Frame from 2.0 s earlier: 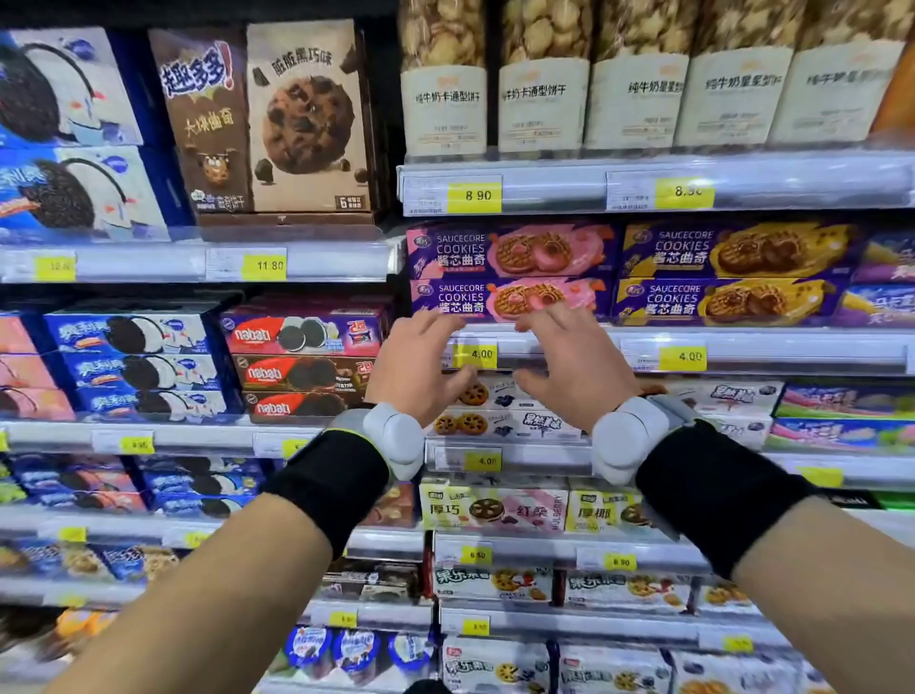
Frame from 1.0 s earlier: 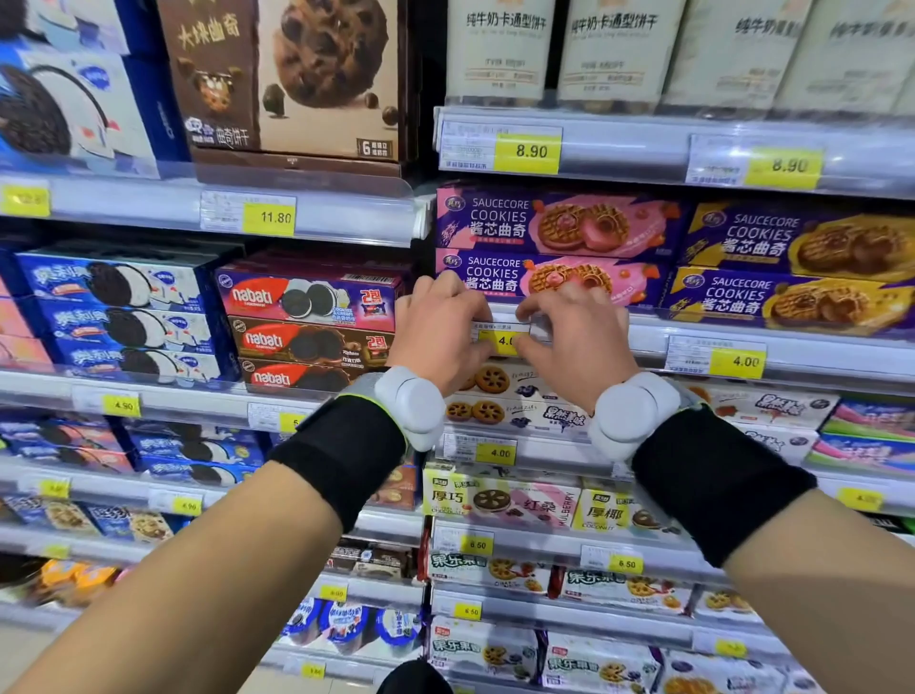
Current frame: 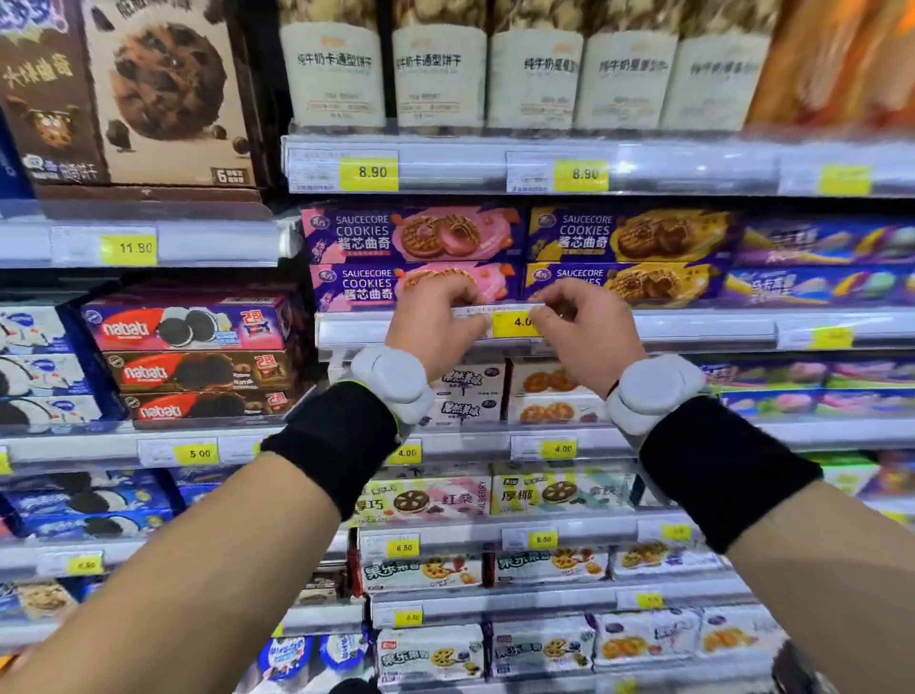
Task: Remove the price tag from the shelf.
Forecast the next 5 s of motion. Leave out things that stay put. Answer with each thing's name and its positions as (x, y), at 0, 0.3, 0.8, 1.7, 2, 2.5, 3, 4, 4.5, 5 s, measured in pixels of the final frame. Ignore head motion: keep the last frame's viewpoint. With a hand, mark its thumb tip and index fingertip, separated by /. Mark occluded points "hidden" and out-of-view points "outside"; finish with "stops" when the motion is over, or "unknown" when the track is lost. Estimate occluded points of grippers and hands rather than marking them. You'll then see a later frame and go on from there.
yellow and white 4.00 price tag: (499, 322) (523, 325) (507, 313) (500, 319) (501, 322) (507, 322) (489, 334) (400, 440) (376, 477) (368, 483)
yellow and white 4.00 price tag: (561, 340) (561, 340) (561, 340) (564, 332) (562, 321) (530, 298) (502, 326) hidden hidden hidden
left hand: (486, 318)/(480, 309) (510, 321)/(508, 312) (496, 311)/(494, 306) (488, 317)/(487, 310) (486, 317)/(483, 307) (490, 319)/(485, 301) (475, 327)/(459, 298) (393, 439)/(400, 437) (365, 476)/(367, 476) (357, 480)/(356, 482)
right hand: (538, 306)/(533, 306) (579, 331)/(574, 312) (572, 349)/(576, 316) (583, 308)/(578, 316) (586, 298)/(582, 306) (552, 286)/(551, 295) (503, 305)/(501, 319) (421, 436)/(415, 432) (425, 453)/(422, 447) (419, 457)/(420, 434)

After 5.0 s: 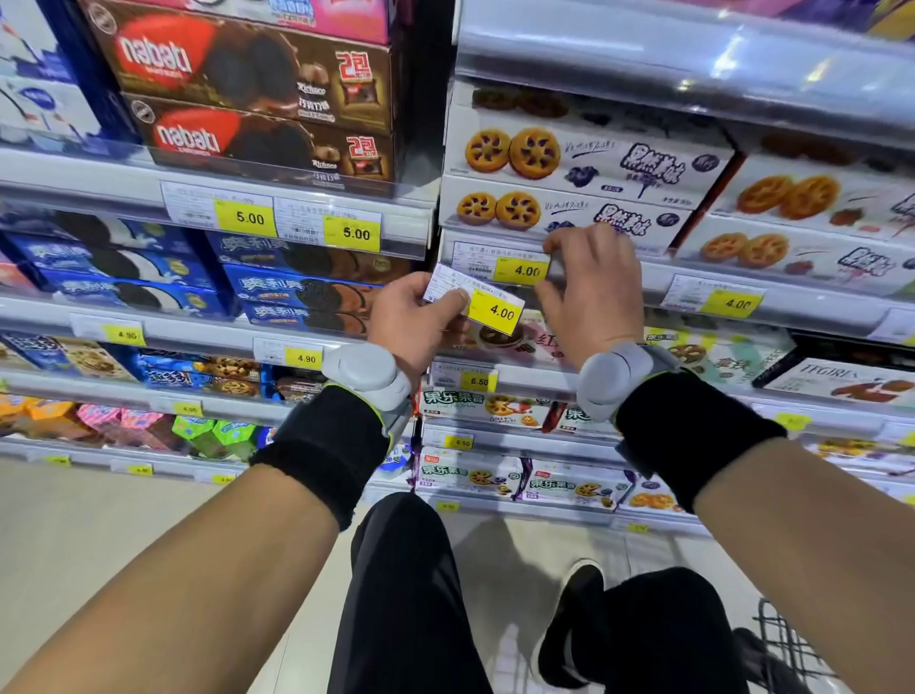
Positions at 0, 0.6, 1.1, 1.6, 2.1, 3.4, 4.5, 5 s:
yellow and white 4.00 price tag: (476, 301) (476, 301) (493, 303) (547, 305) (612, 319) (672, 322) (668, 328) (686, 329)
yellow and white 4.00 price tag: (502, 266) (502, 266) (529, 233) (573, 272) (628, 297) hidden hidden hidden
yellow and white 4.00 price tag: (713, 298) (713, 298) (713, 298) (713, 298) (713, 298) (713, 298) (713, 298) (746, 267)
left hand: (461, 294)/(462, 296) (461, 295)/(464, 295) (478, 297)/(478, 297) (530, 298)/(534, 300) (599, 308)/(601, 315) (659, 318)/(661, 313) (657, 325)/(660, 319) (675, 325)/(675, 321)
right hand: (546, 281)/(553, 249) (548, 265)/(549, 249) (578, 242)/(572, 243) (624, 284)/(619, 287) (701, 299)/(689, 304) (737, 316)/(759, 282) (746, 303)/(754, 289) (772, 280)/(770, 285)

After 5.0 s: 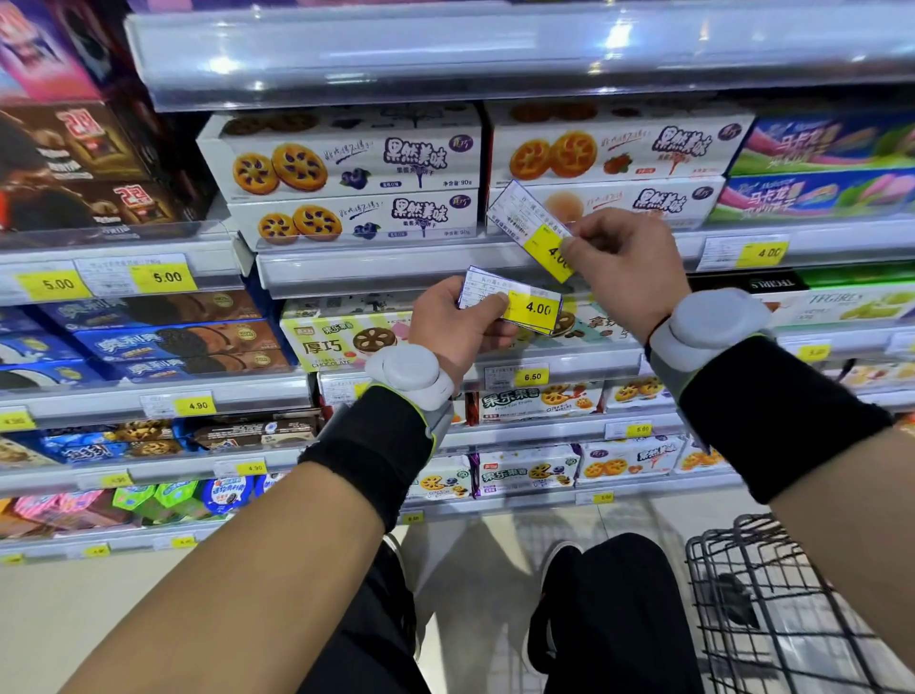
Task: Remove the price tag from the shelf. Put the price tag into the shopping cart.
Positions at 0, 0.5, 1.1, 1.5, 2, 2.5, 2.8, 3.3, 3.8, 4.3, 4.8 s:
yellow and white 4.00 price tag: (512, 301) (542, 299) (735, 326) outside outside outside outside (849, 687) outside stops
yellow and white 4.00 price tag: (533, 232) (550, 291) hidden hidden hidden hidden hidden hidden hidden hidden hidden
left hand: (501, 300)/(501, 295) (541, 296)/(541, 295) (759, 335)/(745, 329) outside outside outside outside outside outside outside outside
right hand: (565, 239)/(564, 244) (588, 281)/(585, 280) (834, 339)/(830, 322) outside outside outside outside outside outside outside outside

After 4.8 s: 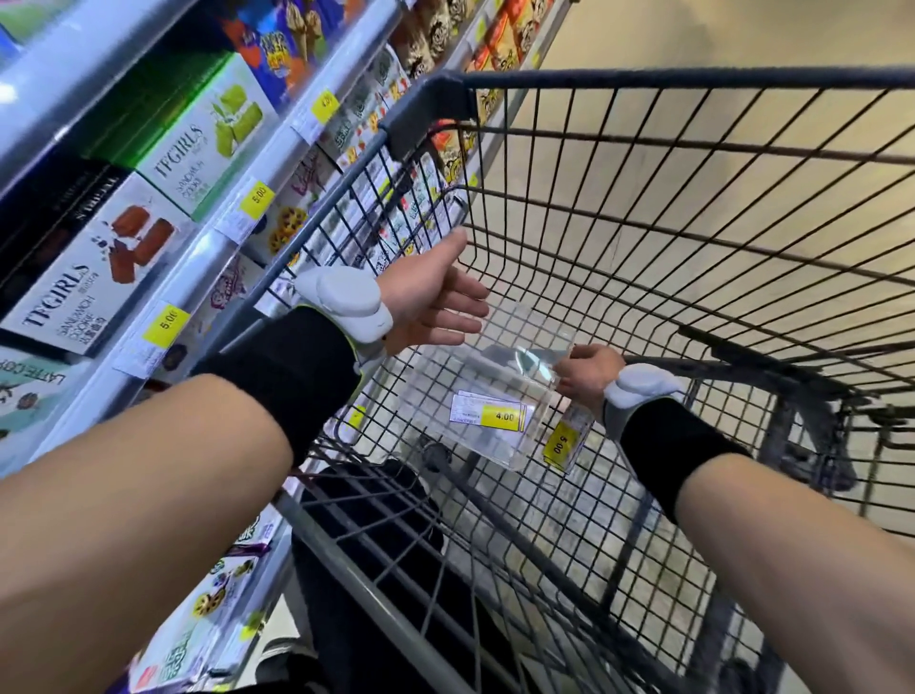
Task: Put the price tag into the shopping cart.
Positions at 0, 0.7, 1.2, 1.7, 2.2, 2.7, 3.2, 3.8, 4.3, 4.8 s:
yellow and white 4.00 price tag: (488, 412) (488, 412) (488, 412) (494, 385) (506, 358) (515, 358) stops
clear plastic box with hinged lid: (482, 395) (474, 395) (457, 406) (467, 375) (484, 340) (482, 340) (483, 340) (514, 355) stops
left hand: (464, 232)/(484, 301) (429, 204)/(458, 283) (393, 211)/(432, 289) (414, 217)/(443, 290) (429, 220)/(448, 283) (439, 228)/(457, 288) (450, 224)/(466, 283) (545, 249)/(544, 300) (558, 289)/(551, 338) (548, 286)/(543, 338)
right hand: (550, 369)/(556, 363) (566, 322)/(555, 340) (485, 422)/(491, 370) (495, 433)/(501, 338) (489, 374)/(508, 307) (486, 379)/(504, 314) (490, 376)/(506, 318) (567, 391)/(587, 350) (572, 442)/(597, 405) (567, 450)/(592, 412)

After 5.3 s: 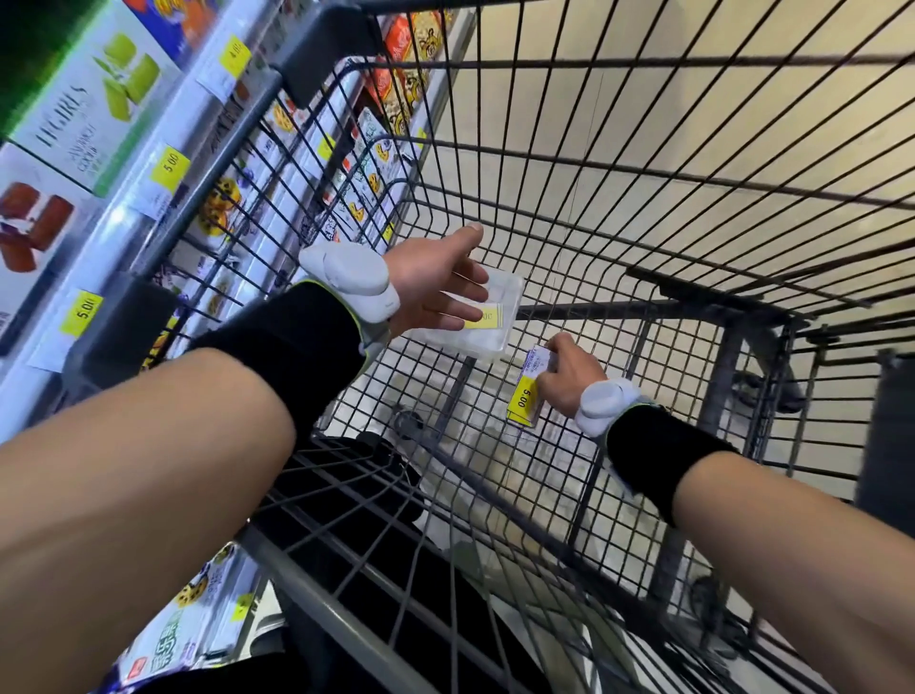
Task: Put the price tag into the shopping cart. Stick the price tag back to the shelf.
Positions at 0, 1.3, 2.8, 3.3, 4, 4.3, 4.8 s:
stack of yellow and white 5.00 price tags: (530, 386) (64, 226) outside hidden hidden hidden hidden
left hand: (480, 228)/(485, 283) (82, 218)/(74, 260) unknown
right hand: (542, 370)/(546, 354) (132, 205)/(66, 147) unknown

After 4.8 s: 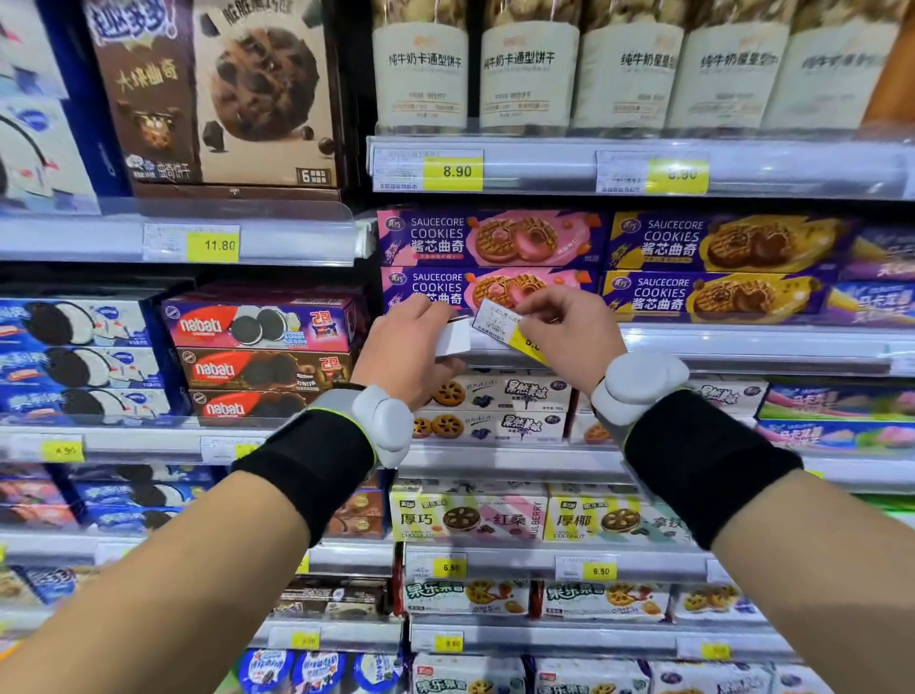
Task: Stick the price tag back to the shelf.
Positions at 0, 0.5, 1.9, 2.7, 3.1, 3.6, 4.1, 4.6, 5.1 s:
stack of yellow and white 5.00 price tags: (455, 338) (453, 331) (426, 331) (457, 358) (507, 370) (541, 379) (590, 344) (629, 335) (614, 325)
yellow and white 5.00 price tag: (510, 331) (500, 302) (475, 353) (485, 353) stops
yellow and white 5.00 price tag: hidden hidden hidden hidden hidden (577, 371) (631, 332) (680, 322) (678, 331)
left hand: (463, 361)/(447, 315) (452, 352)/(436, 325) (428, 354)/(425, 332) (477, 369)/(484, 364) (538, 370)/(537, 377) (568, 380)/(563, 391) (624, 348)/(621, 354) (658, 341)/(651, 357) (620, 354)/(610, 334)
right hand: (526, 320)/(515, 311) (514, 291)/(507, 285) (496, 356)/(481, 329) (531, 346)/(519, 336) (532, 345)/(532, 344) (600, 332)/(596, 334) (648, 340)/(648, 351) (687, 319)/(678, 326) (692, 315)/(676, 312)

